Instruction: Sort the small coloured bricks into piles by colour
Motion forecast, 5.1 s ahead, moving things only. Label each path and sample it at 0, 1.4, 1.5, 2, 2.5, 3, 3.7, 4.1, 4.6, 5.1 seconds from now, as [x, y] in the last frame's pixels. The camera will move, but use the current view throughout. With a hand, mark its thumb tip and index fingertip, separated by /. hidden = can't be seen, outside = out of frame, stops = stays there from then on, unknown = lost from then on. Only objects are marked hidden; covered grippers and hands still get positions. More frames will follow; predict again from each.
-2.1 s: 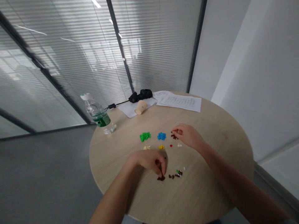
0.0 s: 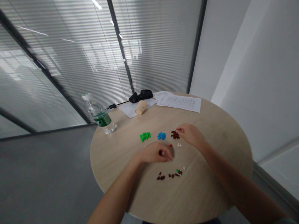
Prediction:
brown brick: [170, 175] [170, 169] [168, 152] [167, 136] [177, 130] [176, 132] hidden hidden hidden hidden
brown brick: [173, 176] [173, 176] [173, 176] [173, 176] [173, 176] [173, 176] [174, 175] [173, 163] [167, 136] [175, 127]
left hand: [170, 162]/[172, 161] [169, 170]/[170, 171] [167, 153]/[168, 155] [164, 139]/[165, 139] [171, 157]/[174, 156] [173, 176]/[176, 173] [175, 179]/[174, 176] [175, 166]/[173, 164] [167, 135]/[165, 141] [169, 137]/[166, 142]
right hand: [177, 131]/[177, 132] [167, 144]/[166, 145] [168, 140]/[167, 143] [167, 137]/[167, 140] [179, 131]/[179, 133] [177, 133]/[177, 134] [189, 140]/[188, 142] [179, 130]/[178, 131] [165, 139]/[165, 137] [176, 128]/[173, 127]

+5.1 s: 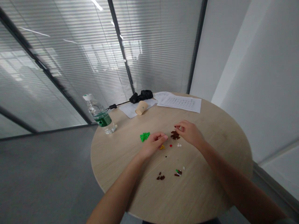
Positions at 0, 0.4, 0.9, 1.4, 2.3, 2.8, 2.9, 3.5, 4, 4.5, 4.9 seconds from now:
green brick: [177, 170] [177, 170] [177, 170] [178, 171] [144, 135] [145, 135] [146, 135] hidden hidden hidden hidden
brown brick: [180, 171] [180, 171] [180, 171] [180, 171] [180, 171] [177, 172] [177, 172] [178, 133] [178, 133] hidden hidden
brown brick: [177, 175] [177, 175] [177, 175] [177, 175] [177, 175] [177, 175] [177, 175] [177, 175] [177, 175] [178, 167] [168, 138]
left hand: [169, 137]/[166, 142] [176, 157]/[176, 159] [176, 174]/[178, 171] [175, 172]/[178, 172] [143, 135]/[143, 136] [145, 135]/[144, 136] [146, 135]/[145, 136] [170, 166]/[171, 165] [174, 177]/[175, 174] [176, 167]/[177, 168] [165, 140]/[166, 139]
right hand: [175, 129]/[173, 128] [176, 132]/[176, 132] [175, 132]/[175, 133] [175, 131]/[175, 132] [175, 163]/[175, 165] [180, 179]/[176, 176] [178, 177]/[177, 177] [180, 133]/[179, 134] [181, 136]/[179, 136] [178, 132]/[177, 134] [169, 141]/[167, 140]

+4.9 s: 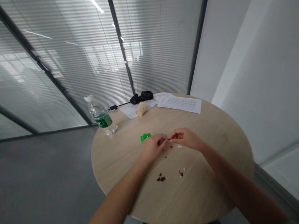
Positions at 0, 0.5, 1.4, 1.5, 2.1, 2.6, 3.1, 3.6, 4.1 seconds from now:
brown brick: [168, 139] [178, 134] hidden hidden hidden hidden hidden hidden hidden
brown brick: [161, 175] [161, 175] [161, 175] [161, 175] [165, 143] [174, 131] [178, 132] hidden hidden
left hand: [166, 141]/[167, 140] [169, 148]/[169, 149] [159, 178]/[163, 178] [160, 177]/[163, 179] [163, 145]/[164, 147] [164, 142]/[166, 140] [164, 179]/[166, 176] [164, 186]/[164, 179] [165, 182]/[165, 179]
right hand: [169, 142]/[168, 141] [179, 135]/[178, 136] [178, 134]/[178, 134] [178, 133]/[178, 134] [165, 143]/[164, 145] [174, 132]/[173, 134] [179, 133]/[177, 135] stops

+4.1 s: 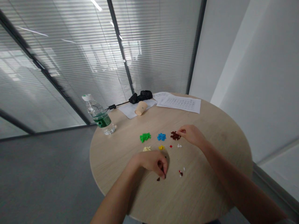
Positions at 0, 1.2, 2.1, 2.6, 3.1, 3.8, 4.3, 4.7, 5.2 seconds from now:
brown brick: [164, 177] [175, 128] [173, 132] hidden hidden hidden hidden hidden hidden
brown brick: [164, 178] [164, 178] [164, 178] [166, 175] [163, 141] [166, 137] [178, 131] [177, 133] hidden
left hand: [164, 181]/[164, 179] [167, 149]/[167, 150] [163, 182]/[166, 182] [166, 177]/[167, 178] [163, 140]/[162, 142] [163, 140]/[164, 139] [161, 178]/[163, 176] [159, 185]/[161, 179] [162, 179]/[161, 178]
right hand: [177, 132]/[178, 135] [176, 131]/[173, 131] [175, 134]/[173, 134] [171, 134]/[169, 134] [162, 144]/[161, 146] [165, 141]/[164, 141] [178, 132]/[179, 134] stops

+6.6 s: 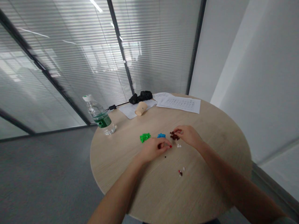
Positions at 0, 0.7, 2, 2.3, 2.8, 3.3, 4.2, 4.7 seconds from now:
brown brick: [181, 174] [181, 174] [168, 136] [179, 133] hidden hidden hidden hidden
white brick: hidden hidden [179, 172] [179, 172] [179, 172] [180, 172] [180, 172] [166, 138]
left hand: [168, 147]/[170, 147] [181, 176]/[186, 178] [166, 140]/[167, 136] [167, 143]/[169, 139] [175, 165]/[179, 163] [179, 173]/[181, 174] [178, 173]/[179, 174] [163, 137]/[164, 138]
right hand: [176, 134]/[173, 133] [175, 131]/[173, 130] [169, 136]/[167, 137] [180, 134]/[180, 135] [179, 134]/[178, 134] [177, 130]/[177, 131] [176, 131]/[176, 132] [168, 140]/[167, 143]

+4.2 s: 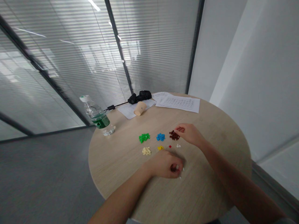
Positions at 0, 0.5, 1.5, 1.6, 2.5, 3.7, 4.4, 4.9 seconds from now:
white brick: [180, 172] [166, 139] [178, 144] [178, 145] [177, 144] hidden hidden hidden
white brick: [184, 169] [184, 169] [184, 169] [184, 169] [184, 169] [185, 170] [168, 139] [170, 139]
left hand: [178, 173]/[179, 175] [162, 137]/[163, 138] [168, 145]/[170, 145] [168, 145]/[169, 146] [169, 147]/[171, 148] [186, 171]/[181, 169] [168, 138]/[167, 140] [168, 140]/[169, 140]
right hand: [175, 131]/[175, 132] [167, 140]/[167, 143] [181, 145]/[181, 147] [181, 145]/[182, 147] [180, 144]/[177, 146] [172, 139]/[171, 142] [168, 142]/[166, 144] [171, 140]/[171, 144]

